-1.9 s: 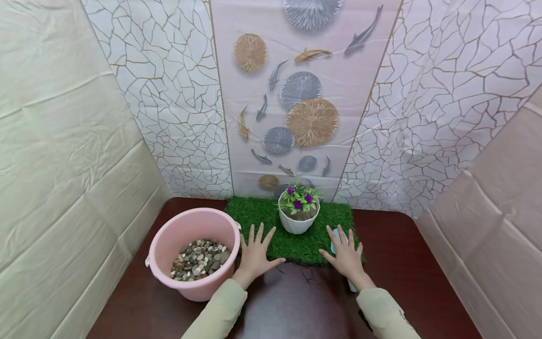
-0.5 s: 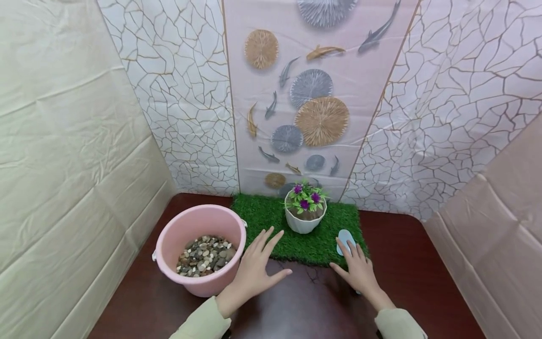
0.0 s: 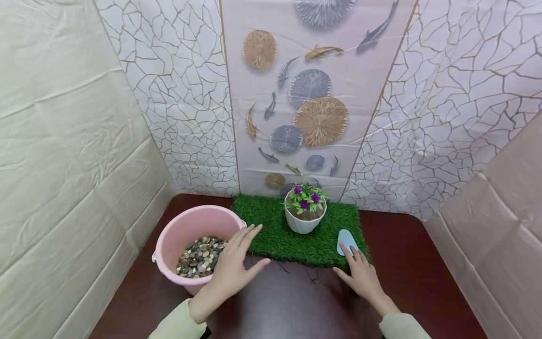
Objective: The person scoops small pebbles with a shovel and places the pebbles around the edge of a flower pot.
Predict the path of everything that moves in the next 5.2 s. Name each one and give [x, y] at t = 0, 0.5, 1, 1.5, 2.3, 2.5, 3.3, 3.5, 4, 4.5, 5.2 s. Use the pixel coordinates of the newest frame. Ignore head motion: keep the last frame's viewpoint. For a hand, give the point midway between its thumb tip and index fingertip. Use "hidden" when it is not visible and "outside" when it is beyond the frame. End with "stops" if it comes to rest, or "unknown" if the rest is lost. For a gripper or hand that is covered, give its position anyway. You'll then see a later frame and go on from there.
pink bucket of pebbles: [200, 250] [200, 250] [200, 250] [200, 250] [200, 250] [201, 250] [203, 252] [204, 254] [206, 255] [214, 259] [242, 269]
left hand: [272, 241] [245, 233] [205, 218] [179, 214] [185, 217] [184, 219] [179, 225] [178, 227] [177, 232] [183, 237] [211, 244]
right hand: [341, 253] [344, 257] [347, 260] [349, 261] [350, 263] [352, 263] [351, 264] [351, 264] [355, 265] stops

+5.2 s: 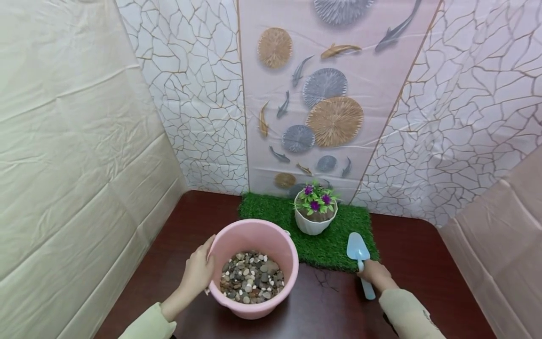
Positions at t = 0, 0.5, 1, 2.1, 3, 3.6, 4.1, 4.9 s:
pink bucket of pebbles: [252, 268] [272, 273] [289, 278] [305, 281] stops
light blue plastic shovel: [360, 259] [359, 259] [359, 259] [362, 251] [360, 232] [350, 226] [330, 237] [317, 275]
left hand: [221, 242] [239, 244] [256, 246] [271, 246] stops
right hand: [366, 272] [365, 272] [363, 275] [375, 264] [377, 247] [366, 237] [353, 245] [338, 274]

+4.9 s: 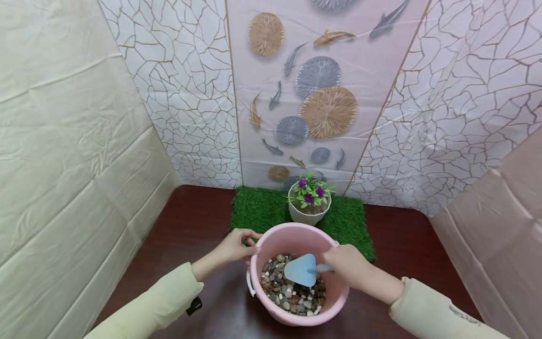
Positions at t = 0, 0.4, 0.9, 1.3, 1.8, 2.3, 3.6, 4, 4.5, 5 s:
light blue plastic shovel: [312, 269] [313, 270] [314, 274] [303, 273] [298, 273] [294, 268] [297, 262] [301, 258] [305, 255] [313, 249]
scoop of small pebbles: hidden hidden hidden hidden hidden [271, 273] [270, 263] [274, 256] [278, 253] [284, 247]
right hand: [332, 268] [326, 268] [326, 271] [322, 269] [314, 269] [312, 266] [319, 259] [323, 256] [328, 253] [336, 247]

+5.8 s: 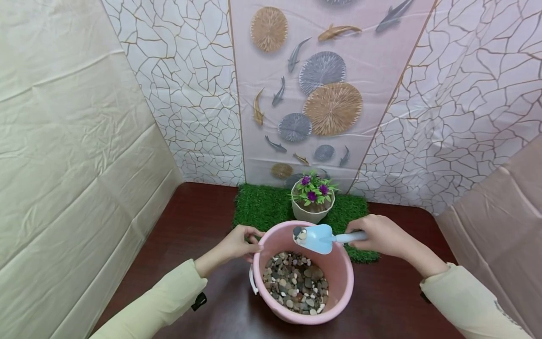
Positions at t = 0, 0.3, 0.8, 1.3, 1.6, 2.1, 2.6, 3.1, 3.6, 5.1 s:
light blue plastic shovel: [330, 239] [336, 234] [343, 229] [350, 224] [354, 221] [359, 218] [359, 217] [355, 215] [354, 210] [353, 204]
scoop of small pebbles: [300, 234] [306, 229] [314, 221] [321, 217] [325, 214] [332, 209] [334, 209] [332, 206] [331, 204] hidden
right hand: [354, 240] [359, 236] [366, 232] [371, 228] [374, 226] [377, 223] [377, 222] [372, 218] [369, 214] [370, 207]

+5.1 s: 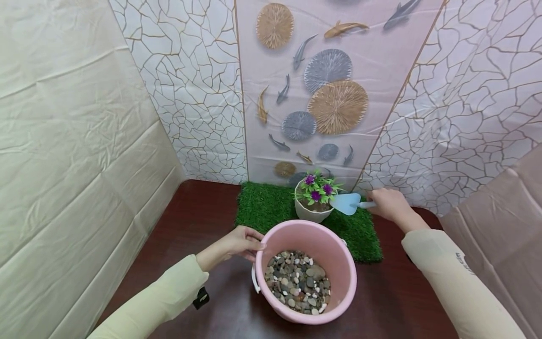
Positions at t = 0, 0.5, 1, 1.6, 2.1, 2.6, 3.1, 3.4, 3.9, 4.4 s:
light blue plastic shovel: [357, 204] [361, 207] [362, 209] [360, 209] [350, 212] [333, 231] [326, 248] [324, 255] [321, 259] [320, 259]
right hand: [374, 207] [378, 211] [381, 213] [381, 214] [372, 217] [356, 233] [348, 248] [345, 253] stops

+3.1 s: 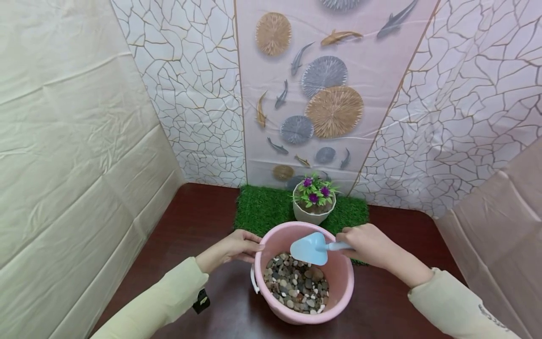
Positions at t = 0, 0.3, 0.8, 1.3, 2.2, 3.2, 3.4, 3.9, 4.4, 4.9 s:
light blue plastic shovel: [324, 248] [321, 255] [319, 259] [318, 259] [313, 262] [301, 271] [298, 267] [298, 266] [299, 264] [304, 256]
scoop of small pebbles: hidden hidden hidden hidden hidden hidden [273, 272] [270, 271] [270, 268] [275, 258]
right hand: [345, 248] [342, 253] [342, 256] [340, 255] [325, 260] [319, 267] [316, 265] [317, 262] [318, 260] [325, 253]

